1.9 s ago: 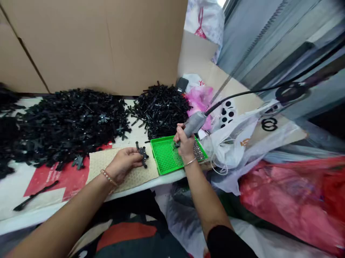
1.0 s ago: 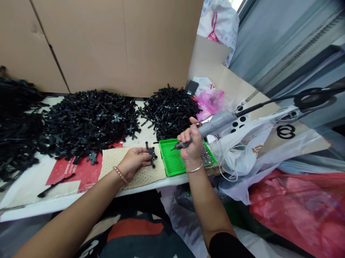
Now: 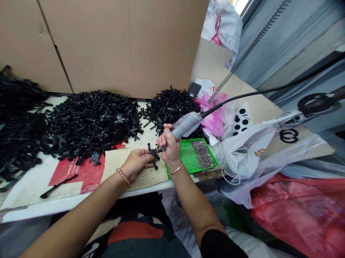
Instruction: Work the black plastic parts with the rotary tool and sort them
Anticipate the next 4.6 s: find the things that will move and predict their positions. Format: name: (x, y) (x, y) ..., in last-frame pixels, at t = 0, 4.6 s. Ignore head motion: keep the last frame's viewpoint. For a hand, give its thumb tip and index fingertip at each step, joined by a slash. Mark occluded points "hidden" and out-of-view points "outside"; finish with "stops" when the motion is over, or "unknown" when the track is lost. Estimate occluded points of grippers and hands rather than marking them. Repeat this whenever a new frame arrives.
left hand: (157, 159)/(157, 154) (63, 224)/(47, 228)
right hand: (166, 129)/(165, 127) (60, 220)/(48, 199)

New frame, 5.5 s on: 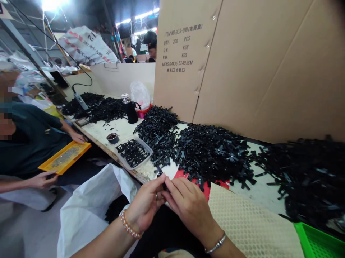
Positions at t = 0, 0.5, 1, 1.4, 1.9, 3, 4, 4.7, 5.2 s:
black plastic cross-shaped assembly: (164, 185) (137, 150) hidden hidden hidden hidden hidden hidden hidden
left hand: (167, 176)/(166, 179) (141, 148)/(141, 147) (142, 149)/(140, 147) (141, 149)/(141, 150) (143, 150)/(141, 151) (141, 149)/(139, 147) (144, 152)/(142, 150) (146, 150)/(139, 148) (148, 150)/(142, 148)
right hand: (168, 194)/(165, 180) (168, 241)/(167, 211) (170, 249)/(174, 210) (161, 252)/(161, 223) outside/(156, 231) outside/(152, 247) outside/(152, 250) stops

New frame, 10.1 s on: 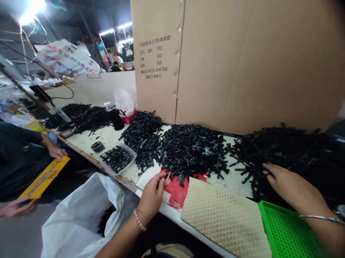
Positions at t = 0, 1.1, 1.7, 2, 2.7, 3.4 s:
black plastic strip with wide end: hidden (196, 187) (167, 182) (175, 199) (180, 194) (167, 182)
black slotted plastic strip: hidden (215, 190) (189, 190) (178, 184) (195, 190) (203, 188)
left hand: (165, 179)/(167, 176) (215, 193)/(206, 195) (174, 187)/(169, 189) (180, 203)/(177, 208) (183, 191)/(183, 188) (167, 182)/(166, 178)
right hand: (270, 172)/(261, 164) (221, 190)/(211, 169) (191, 197)/(188, 188) (183, 194)/(180, 185) (193, 194)/(192, 185) (206, 192)/(203, 183)

